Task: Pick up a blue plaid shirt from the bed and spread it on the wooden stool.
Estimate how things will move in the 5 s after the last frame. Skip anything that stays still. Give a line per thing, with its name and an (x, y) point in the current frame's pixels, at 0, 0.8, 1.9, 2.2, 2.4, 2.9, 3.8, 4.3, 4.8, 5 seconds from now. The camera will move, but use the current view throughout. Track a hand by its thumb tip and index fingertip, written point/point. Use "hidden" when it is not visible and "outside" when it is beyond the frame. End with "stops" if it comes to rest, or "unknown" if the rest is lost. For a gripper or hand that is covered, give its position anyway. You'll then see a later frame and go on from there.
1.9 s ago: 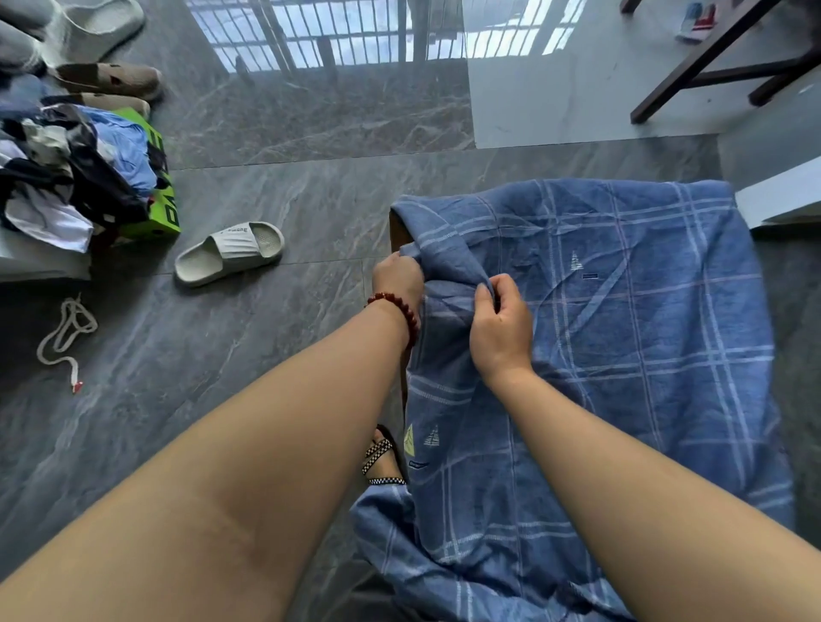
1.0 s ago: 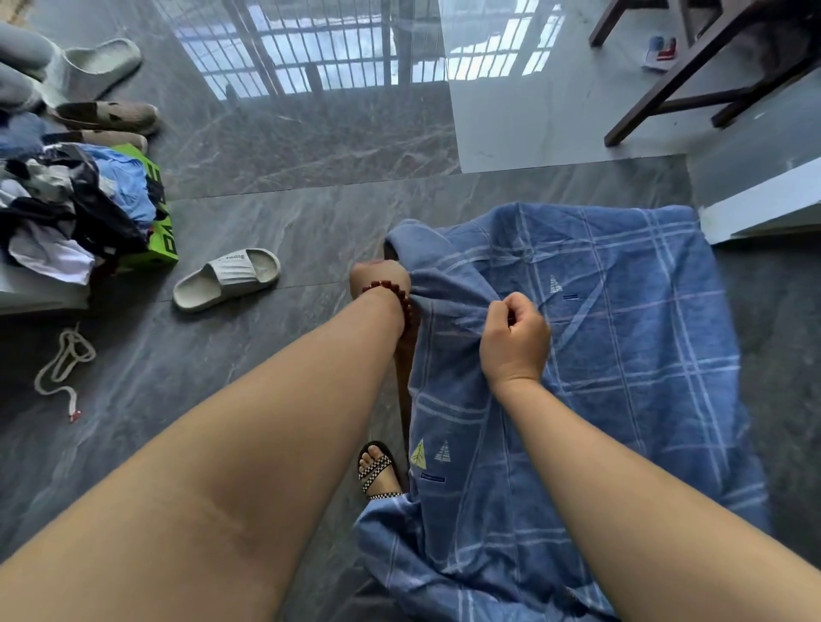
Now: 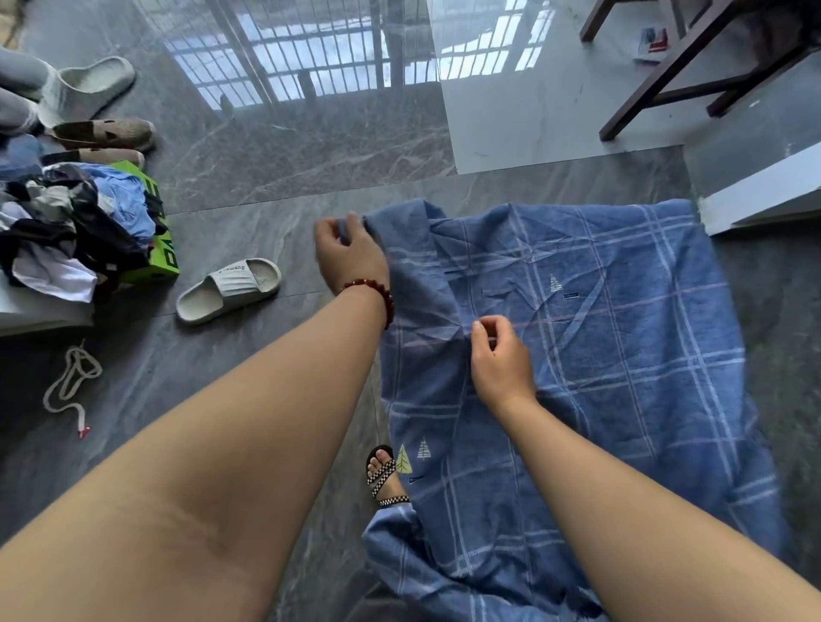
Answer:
blue plaid cloth: (571, 391) (558, 384) (569, 391) (570, 399) (569, 400) (573, 409) stops
left hand: (346, 214)/(353, 232) (409, 344)/(372, 334) (442, 419)/(415, 424) (457, 429)/(413, 424) (450, 451)/(411, 446) (466, 548)/(440, 543) (463, 560)/(449, 509) (577, 566)/(569, 524) (713, 598)/(697, 563) (760, 615)/(734, 569)
right hand: (478, 320)/(472, 324) (474, 357)/(476, 341) (578, 432)/(582, 438) (546, 463)/(550, 449) (500, 496)/(507, 481) (462, 570)/(476, 547) (507, 579)/(515, 544) (600, 576)/(599, 544) (752, 610)/(732, 586) (792, 604)/(775, 581)

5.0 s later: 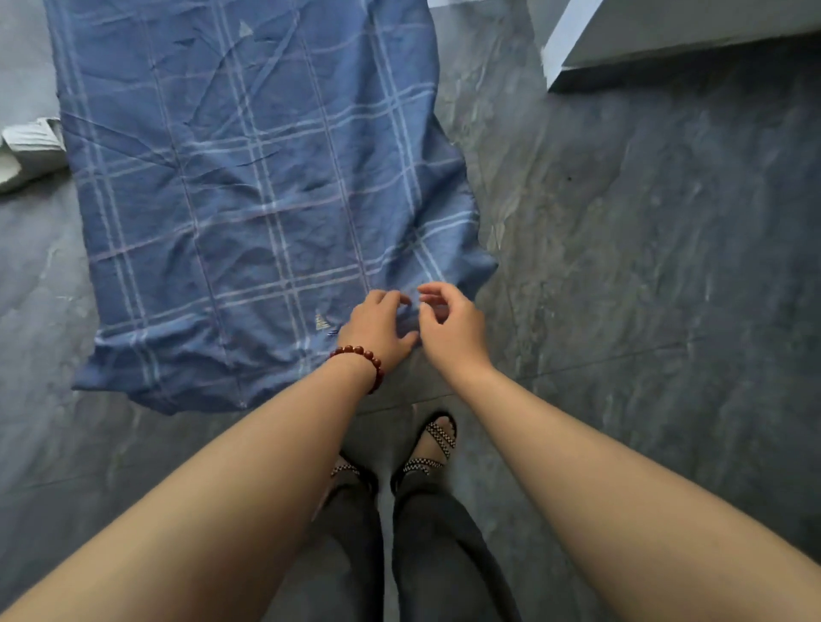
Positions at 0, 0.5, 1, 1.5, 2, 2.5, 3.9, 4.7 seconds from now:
blue plaid cloth: (263, 167) (265, 172) (263, 164) (268, 168) (279, 172) (277, 176) (276, 177) (282, 169)
left hand: (416, 332)/(408, 301) (412, 306)/(426, 284) (365, 264)/(382, 265) (393, 287)/(385, 279) (393, 323)/(403, 312) (428, 346)/(411, 318) (434, 356)/(427, 351) (308, 325)/(322, 317)
right hand: (425, 303)/(418, 289) (447, 323)/(440, 314) (384, 304)/(379, 292) (381, 298)/(367, 288) (439, 319)/(448, 313) (460, 295)/(420, 302) (450, 303)/(434, 325) (433, 345)/(436, 333)

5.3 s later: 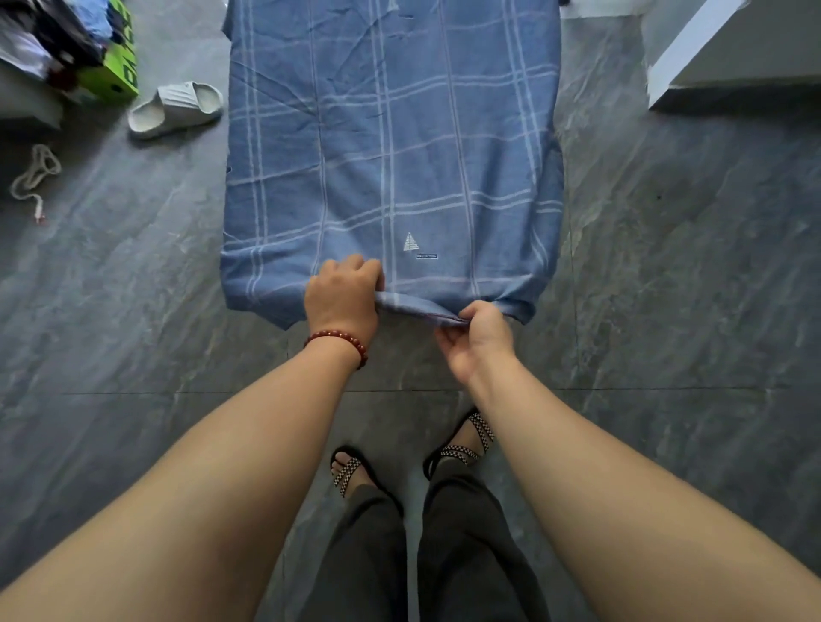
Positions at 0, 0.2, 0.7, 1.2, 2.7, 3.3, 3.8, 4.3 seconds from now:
blue plaid cloth: (391, 128) (389, 128) (392, 143) (392, 144) (385, 141) (385, 141) (384, 143) (392, 137)
left hand: (357, 285)/(373, 279) (330, 279)/(340, 277) (282, 312)/(290, 303) (272, 337)/(293, 318) (471, 198)/(468, 183) (503, 99)/(506, 85) (542, 86)/(522, 96) (530, 82)/(524, 90)
right hand: (455, 318)/(458, 299) (464, 320)/(471, 300) (470, 350)/(478, 335) (464, 332)/(462, 342) (518, 193)/(510, 200) (542, 121)/(543, 106) (533, 124)/(543, 130) (554, 116)/(548, 131)

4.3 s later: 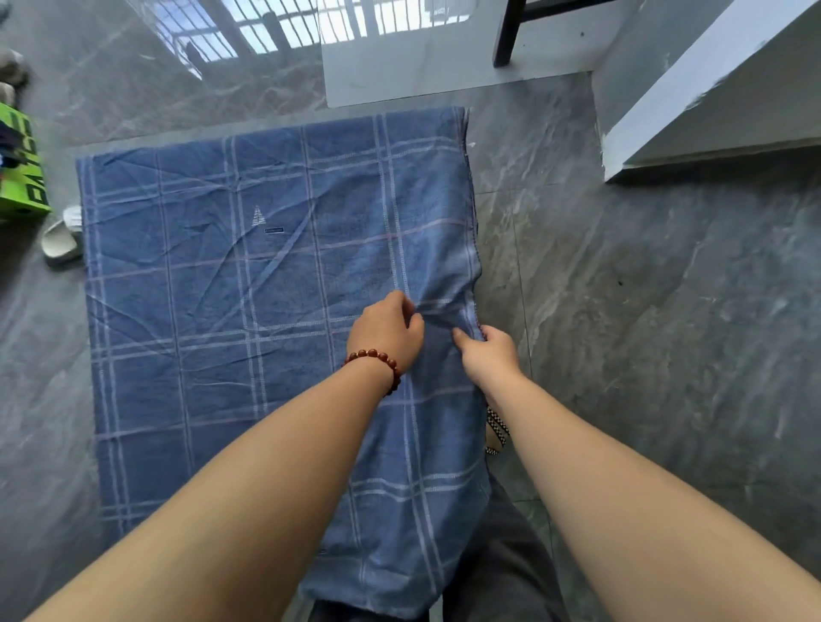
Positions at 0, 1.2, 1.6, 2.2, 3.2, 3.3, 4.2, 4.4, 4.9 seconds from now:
blue plaid cloth: (282, 340) (272, 330) (272, 330) (272, 330) (272, 330) (272, 330) (227, 370) (218, 379) (195, 406)
left hand: (416, 310)/(413, 312) (386, 355)/(364, 294) (320, 404)/(347, 322) (295, 448)/(298, 354) (281, 525)/(266, 449) (266, 525)/(259, 453) (151, 546)/(163, 523) (152, 545)/(162, 530) (149, 535)/(165, 515)
right hand: (454, 328)/(451, 340) (388, 321)/(394, 304) (360, 366)/(361, 310) (307, 394)/(347, 323) (298, 478)/(326, 425) (290, 485)/(316, 434) (220, 534)/(230, 522) (218, 532)/(232, 526) (218, 538)/(226, 543)

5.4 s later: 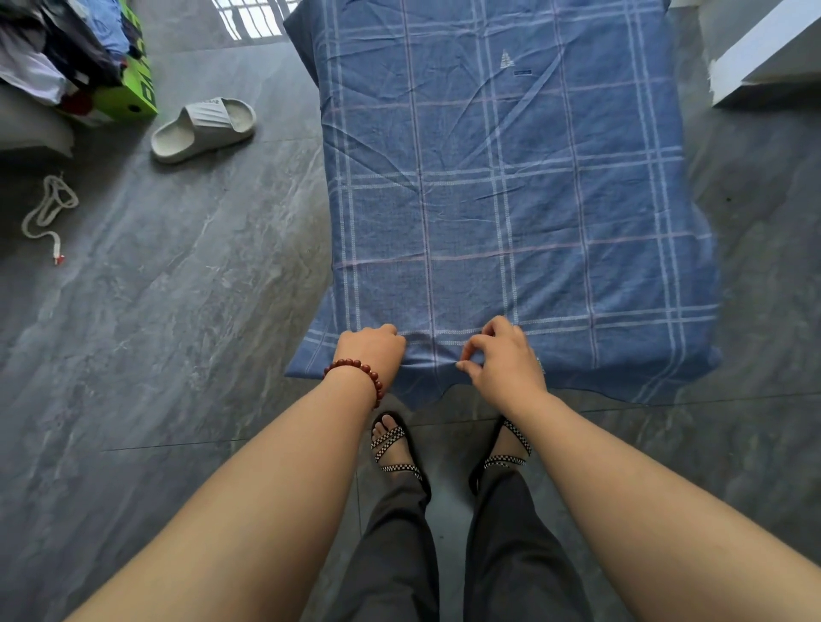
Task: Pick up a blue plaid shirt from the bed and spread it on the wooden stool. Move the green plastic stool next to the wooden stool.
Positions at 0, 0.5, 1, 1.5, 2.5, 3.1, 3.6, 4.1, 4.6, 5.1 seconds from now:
blue plaid cloth: (503, 180) (521, 173) stops
left hand: (389, 356)/(392, 345) (457, 355)/(467, 303) (507, 336)/(509, 282) (604, 244)/(581, 156) unknown
right hand: (457, 358)/(466, 360) (509, 331)/(530, 289) (543, 311)/(553, 273) (626, 218)/(641, 183) unknown

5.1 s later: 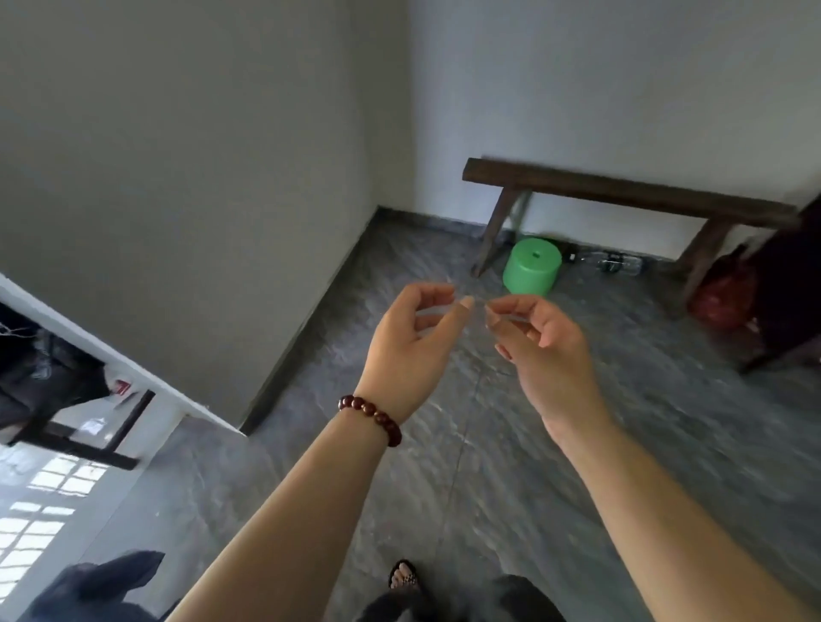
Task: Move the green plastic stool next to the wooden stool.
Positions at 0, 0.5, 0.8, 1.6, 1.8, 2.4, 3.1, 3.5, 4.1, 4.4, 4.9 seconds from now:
left hand: (467, 297)/(462, 292) (596, 172)/(588, 169) (660, 143)/(649, 142) (607, 54)/(603, 54) (601, 45)/(598, 45) (603, 46)/(600, 46) (588, 95)/(588, 90) (561, 157)/(560, 153) (538, 229)/(535, 225) (531, 254)/(530, 248) (528, 256)/(533, 244)
right hand: (485, 312)/(489, 306) (602, 190)/(606, 181) (658, 165)/(657, 161) (612, 83)/(615, 74) (605, 72)/(607, 65) (617, 66)/(620, 57) (598, 108)/(599, 102) (568, 165)/(566, 163) (541, 231)/(540, 227) (531, 254)/(533, 250) (531, 255)/(534, 254)

